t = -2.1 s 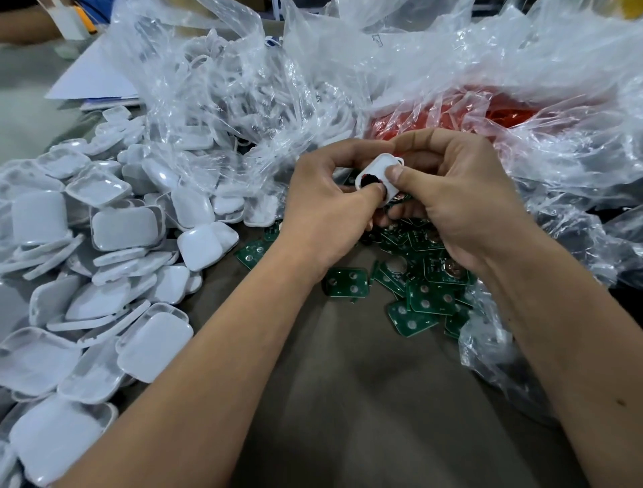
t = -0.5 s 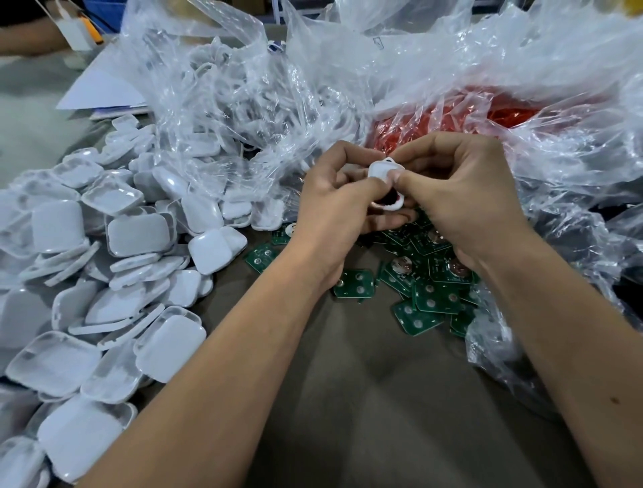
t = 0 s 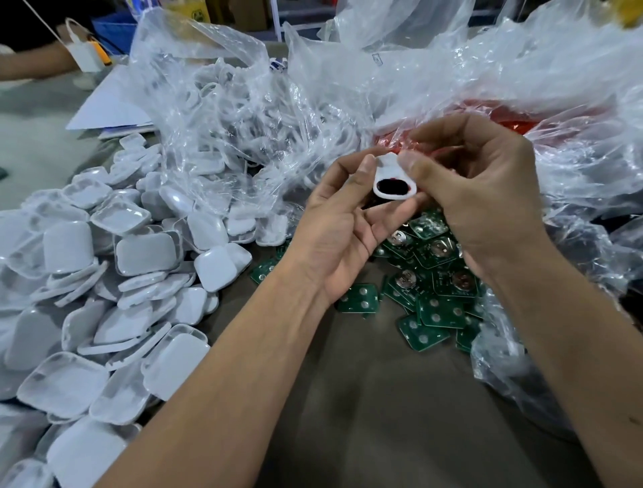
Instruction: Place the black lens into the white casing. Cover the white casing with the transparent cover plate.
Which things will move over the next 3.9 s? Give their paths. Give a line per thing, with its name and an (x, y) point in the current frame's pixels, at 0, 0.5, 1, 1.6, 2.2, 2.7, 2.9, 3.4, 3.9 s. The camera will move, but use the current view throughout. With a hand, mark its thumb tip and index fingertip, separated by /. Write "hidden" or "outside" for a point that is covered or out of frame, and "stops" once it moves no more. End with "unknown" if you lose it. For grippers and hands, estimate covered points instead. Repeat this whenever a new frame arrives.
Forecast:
white plastic casing: (393, 177) (380, 165) (379, 173) (372, 163) (360, 158) (343, 157) (342, 157) (303, 144) (319, 144)
black lens: (393, 186) (379, 175) (380, 174) (375, 166) (362, 162) (346, 160) (344, 160) (305, 147) (329, 144)
transparent cover plate: hidden hidden hidden hidden hidden (408, 135) (377, 168) (368, 198) (370, 199)
left hand: (378, 165)/(388, 158) (362, 156)/(362, 149) (362, 152)/(382, 152) (356, 148)/(370, 155) (339, 144)/(371, 156) (328, 144)/(353, 160) (326, 144)/(350, 160) (286, 133)/(307, 141) (325, 160)/(315, 126)
right hand: (403, 154)/(414, 143) (401, 147)/(390, 170) (395, 157)/(375, 162) (419, 100)/(397, 115) (406, 68)/(411, 62) (460, 108)/(411, 139) (436, 127)/(402, 147) (379, 189)/(357, 154) (378, 192)/(372, 172)

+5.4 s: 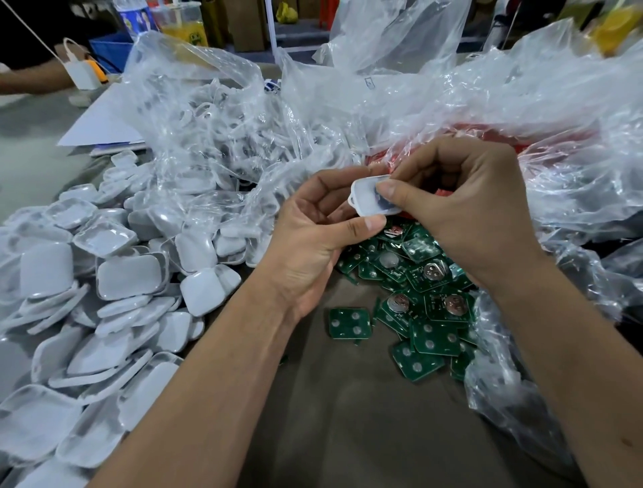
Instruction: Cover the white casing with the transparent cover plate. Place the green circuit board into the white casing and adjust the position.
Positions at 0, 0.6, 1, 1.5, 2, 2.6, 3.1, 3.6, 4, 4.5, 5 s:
white plastic casing: (375, 196) (364, 182) (380, 197) (384, 208) (366, 188) (364, 186) (361, 184) (355, 183) (354, 182) (325, 162) (335, 173)
black lens: (386, 198) (366, 190) (380, 206) (385, 216) (366, 194) (365, 195) (361, 198) (356, 195) (355, 194) (330, 168) (346, 174)
transparent cover plate: (377, 195) (365, 183) (381, 199) (385, 210) (366, 188) (364, 187) (360, 185) (354, 183) (353, 182) (326, 162) (337, 173)
left hand: (380, 228)/(370, 180) (344, 168)/(378, 165) (361, 181)/(396, 191) (368, 190)/(399, 193) (341, 174)/(380, 179) (339, 175)/(379, 179) (347, 178)/(385, 162) (343, 176)/(379, 158) (344, 174)/(376, 158) (311, 166)/(336, 141) (342, 200)/(336, 150)
right hand: (378, 189)/(391, 186) (413, 151)/(408, 156) (384, 195)/(387, 185) (388, 186)/(386, 198) (414, 149)/(381, 166) (401, 159)/(369, 178) (393, 168)/(368, 192) (385, 175)/(361, 189) (385, 175)/(359, 193) (378, 202)/(375, 219) (336, 340)/(334, 314)

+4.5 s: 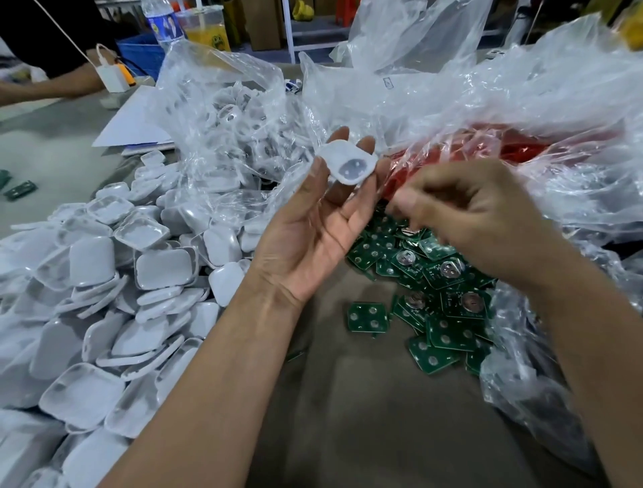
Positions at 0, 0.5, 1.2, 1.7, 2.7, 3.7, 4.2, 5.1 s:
white plastic casing: (348, 162) (357, 173) (354, 169) (362, 171) (376, 179) (396, 195) stops
black lens: (352, 168) (368, 175) (364, 167) (372, 170) (385, 175) hidden hidden hidden
transparent cover plate: (349, 163) (359, 173) (356, 169) (364, 171) (378, 178) hidden hidden hidden
green circuit board: (368, 318) (364, 323) (410, 180) (422, 183) (439, 152) (402, 188) (401, 192) (401, 194)
left hand: (334, 167)/(358, 142) (364, 199)/(358, 151) (364, 203)/(352, 151) (363, 197)/(360, 150) (384, 211)/(369, 164) (407, 226)/(386, 187) stops
right hand: (398, 201)/(395, 218) (355, 333)/(353, 307) (417, 186)/(405, 170) (414, 198)/(433, 178) (438, 160)/(437, 133) (411, 178)/(416, 172) (408, 180)/(417, 177) (413, 181)/(421, 184)

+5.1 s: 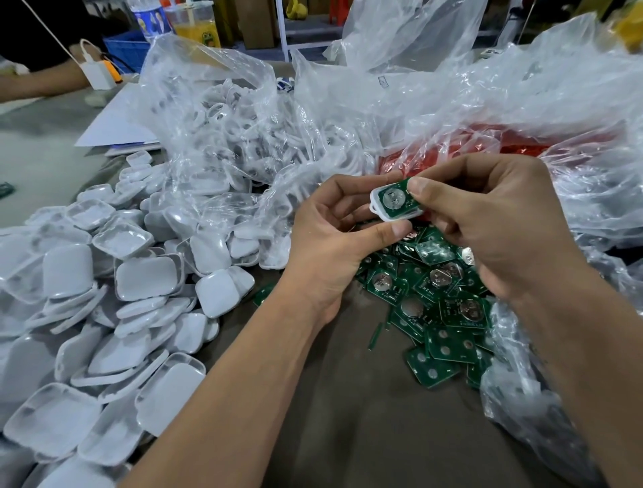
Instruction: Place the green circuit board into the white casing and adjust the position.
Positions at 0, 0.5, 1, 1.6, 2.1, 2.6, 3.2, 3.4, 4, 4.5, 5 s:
left hand: (406, 233)/(384, 195) (405, 232)/(387, 193) (405, 231)/(387, 193) (402, 221)/(399, 179) (403, 223)/(400, 180) (399, 227)/(398, 182) (400, 229)/(399, 185) (397, 220)/(395, 183) (378, 192)/(408, 197) (373, 188)/(406, 199) (374, 184)/(407, 200)
right hand: (410, 184)/(419, 188) (409, 185)/(416, 194) (397, 187)/(415, 192) (403, 194)/(407, 190) (401, 207)/(406, 193) (397, 208)/(404, 194) (397, 208)/(403, 199) (390, 204)/(397, 196) (393, 199)/(395, 188) stops

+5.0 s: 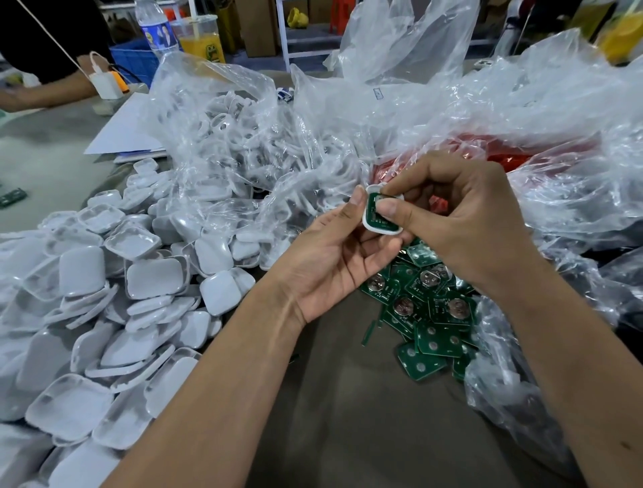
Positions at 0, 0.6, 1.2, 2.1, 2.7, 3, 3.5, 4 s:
left hand: (366, 191)/(397, 205) (370, 196)/(401, 208) (370, 194)/(399, 205) (374, 201)/(400, 205) (374, 203)/(397, 197) (382, 221)/(390, 197) (372, 212)/(382, 194) (378, 211)/(385, 199)
right hand: (379, 205)/(388, 195) (384, 208)/(390, 203) stops

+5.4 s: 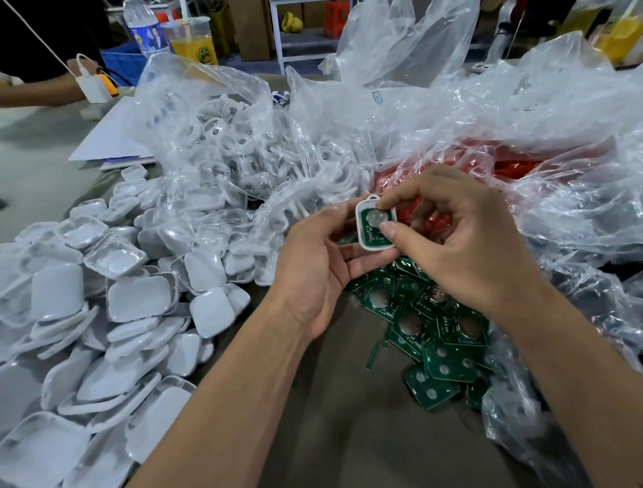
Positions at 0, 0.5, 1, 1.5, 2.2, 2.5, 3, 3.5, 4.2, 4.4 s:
green circuit board: (377, 226) (379, 227) (381, 229) (381, 230) (377, 232) (376, 228) (374, 229) (369, 230) (375, 221) (379, 213)
left hand: (345, 209)/(375, 207) (359, 212)/(378, 210) (361, 214)/(380, 213) (362, 215)/(380, 214) (377, 227)/(384, 215) (376, 223)/(385, 207) (378, 221)/(387, 211) (370, 223)/(376, 212) (353, 216)/(376, 211) (362, 209)/(389, 208)
right hand: (384, 229)/(382, 209) (383, 228)/(381, 208) (387, 229)/(384, 213) (385, 232)/(385, 215) (382, 232)/(386, 205) (391, 231)/(391, 200) (391, 229)/(388, 206) (370, 262)/(366, 198) (380, 242)/(379, 191) (387, 234)/(383, 186)

